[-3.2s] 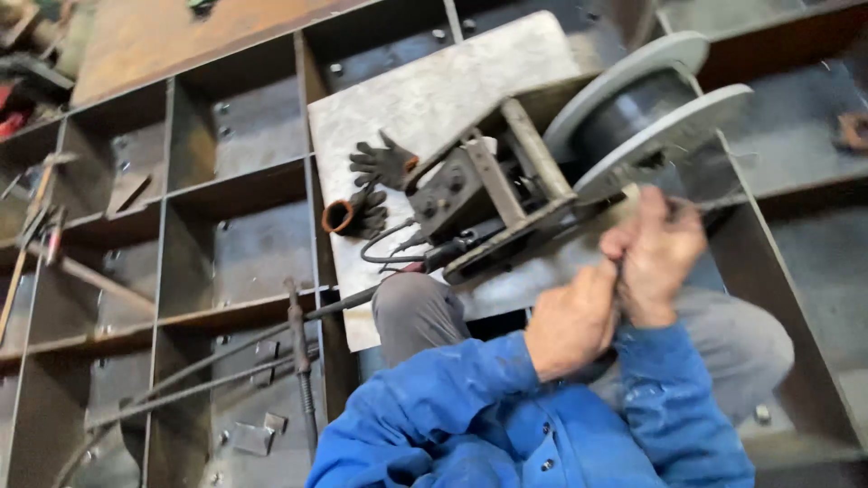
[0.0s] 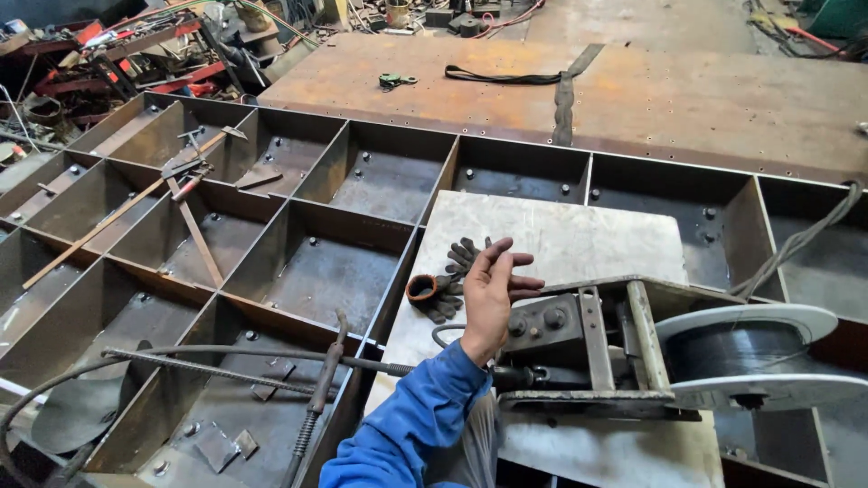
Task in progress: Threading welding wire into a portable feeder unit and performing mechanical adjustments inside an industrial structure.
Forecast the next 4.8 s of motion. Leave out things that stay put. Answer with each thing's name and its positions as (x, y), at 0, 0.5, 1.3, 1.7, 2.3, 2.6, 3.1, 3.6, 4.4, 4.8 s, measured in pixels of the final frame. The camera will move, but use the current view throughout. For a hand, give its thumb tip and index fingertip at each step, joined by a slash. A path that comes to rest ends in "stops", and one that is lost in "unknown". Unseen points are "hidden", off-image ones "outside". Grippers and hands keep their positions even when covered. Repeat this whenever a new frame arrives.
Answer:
left hand: (505, 256)/(511, 240) (488, 257)/(489, 243) (520, 284)/(517, 267) (577, 314)/(580, 301) (458, 321)/(459, 315) (569, 407)/(571, 375) (608, 364)/(604, 345) (599, 381)/(576, 354) (601, 399)/(606, 372) (570, 360)/(563, 354)

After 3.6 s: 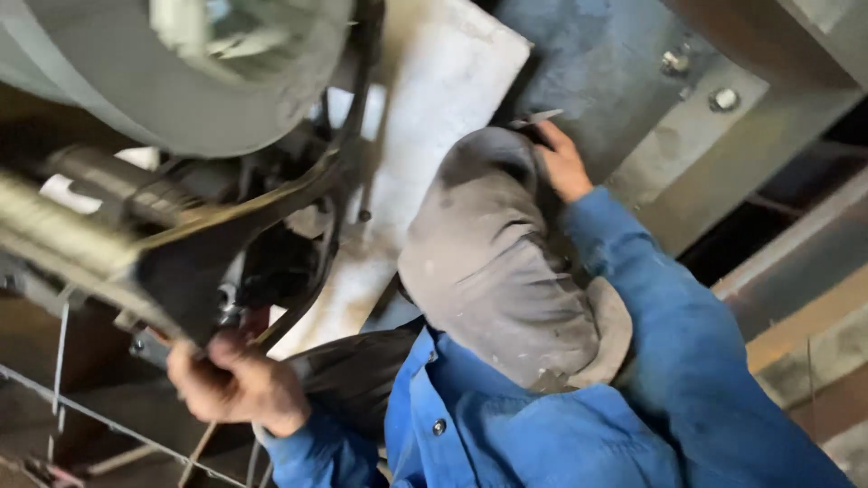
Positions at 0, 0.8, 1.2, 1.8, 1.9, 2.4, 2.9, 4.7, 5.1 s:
dark long-nose pliers: hidden hidden hidden (354, 231) (351, 205) (368, 199) (371, 193) hidden outside
left hand: (221, 340)/(202, 328) (283, 294)/(245, 280) (269, 257)/(272, 248) (176, 271)/(185, 226) (170, 260)/(190, 210) (210, 226)/(223, 212) (217, 220)/(243, 207) (403, 225)/(381, 195) (520, 203)/(497, 144)
right hand: (534, 145)/(531, 120) (542, 141)/(555, 111) (565, 186)/(563, 133) (368, 265)/(358, 238) (356, 245)/(348, 219) (376, 235)/(387, 223) (367, 224)/(389, 207) unknown

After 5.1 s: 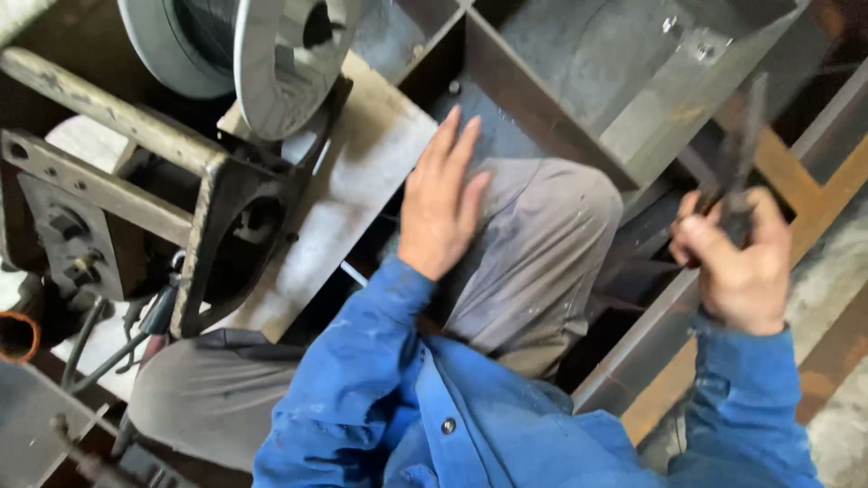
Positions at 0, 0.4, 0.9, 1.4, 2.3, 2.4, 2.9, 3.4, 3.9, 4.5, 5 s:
dark long-nose pliers: (732, 183) (627, 240) (468, 212) (458, 115) (351, 146) stops
thin length of welding wire: hidden (650, 167) (395, 165) (387, 163) (375, 160) (378, 196) (395, 192) (395, 187) (395, 187) (395, 205) (392, 202)
left hand: (485, 178)/(474, 124) (531, 161)/(533, 136) (334, 207)/(349, 181) (333, 216)/(358, 201) (352, 219)/(362, 212) (353, 218)/(364, 206) (365, 225)/(376, 217) stops
right hand: (695, 224)/(720, 231) (616, 285)/(632, 275) (482, 239)/(475, 232) (466, 125)/(470, 138) (383, 178)/(378, 173) (385, 177)/(382, 173) (392, 166)/(397, 169) (394, 156)/(399, 163) (395, 157)/(402, 163) (397, 172)/(400, 171) (400, 190)/(392, 167)

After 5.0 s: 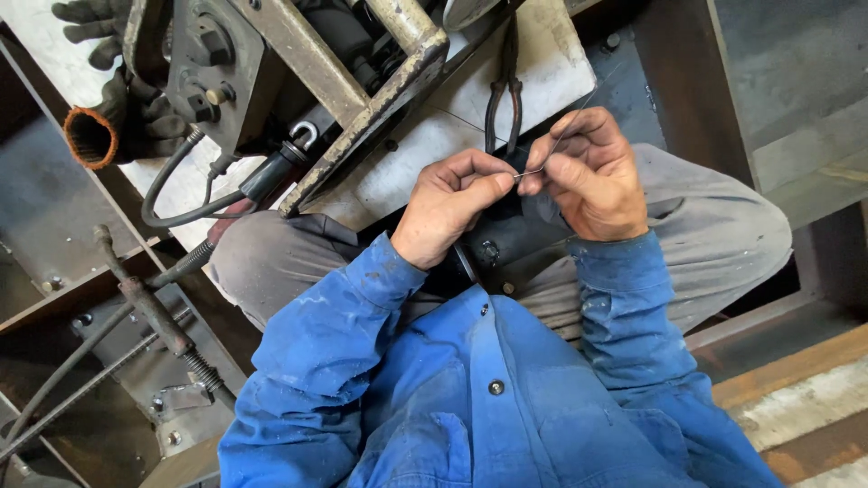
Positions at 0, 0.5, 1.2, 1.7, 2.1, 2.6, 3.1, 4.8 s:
thin length of welding wire: (540, 168) (533, 166) (542, 166) (543, 164) (529, 167) (539, 158) (537, 148) hidden
left hand: (502, 180)/(509, 176) (509, 194)/(511, 185) (516, 195)/(514, 183) (509, 182)/(512, 168) (501, 176)/(506, 169) (500, 176)/(509, 175) (499, 169)/(514, 173) (413, 99)/(421, 103)
right hand: (560, 159)/(560, 131) (539, 180)/(550, 124) (558, 155)/(567, 123) (560, 162)/(573, 120) (550, 173)/(564, 130) (555, 157)/(560, 114) (548, 151)/(547, 116) unknown

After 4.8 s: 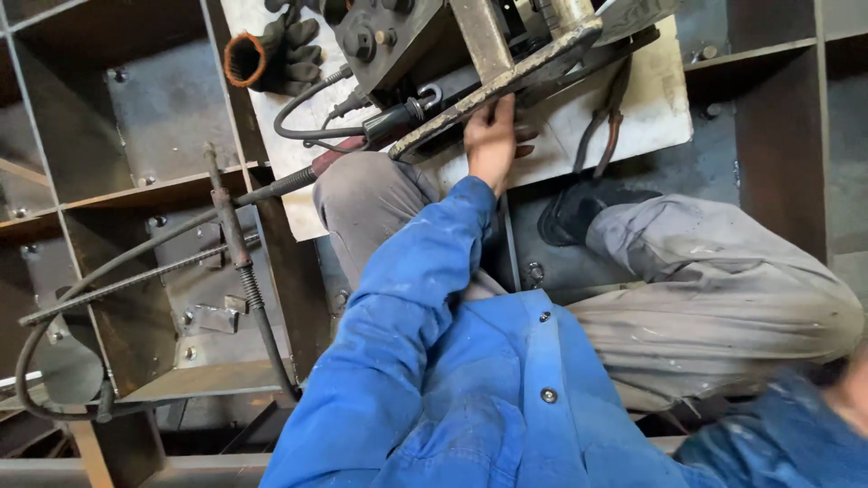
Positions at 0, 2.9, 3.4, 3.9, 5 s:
left hand: (506, 92)/(508, 98) (560, 150)/(581, 151) (558, 118)/(570, 114) (694, 254)/(695, 265) (795, 464)/outside

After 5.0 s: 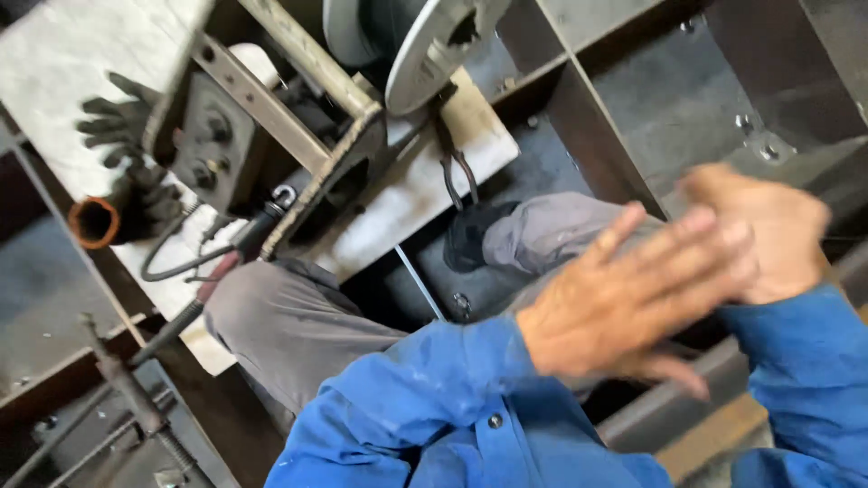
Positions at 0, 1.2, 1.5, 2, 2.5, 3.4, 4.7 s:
thin length of welding wire: hidden (665, 185) (625, 185) (610, 212) (557, 200) (526, 192) (601, 251)
left hand: (693, 385)/(730, 258) (682, 344)/(642, 183) (631, 288)/(591, 207) (582, 257)/(527, 187) (530, 213)/(509, 235) (532, 184)/(503, 204) (607, 281)/(588, 290)
right hand: (698, 201)/(706, 191) (796, 110)/(717, 154) (770, 102)/(706, 136) (721, 148)/(678, 180) (687, 236)/(601, 140) (656, 285)/(589, 224) (708, 156)/(650, 204)

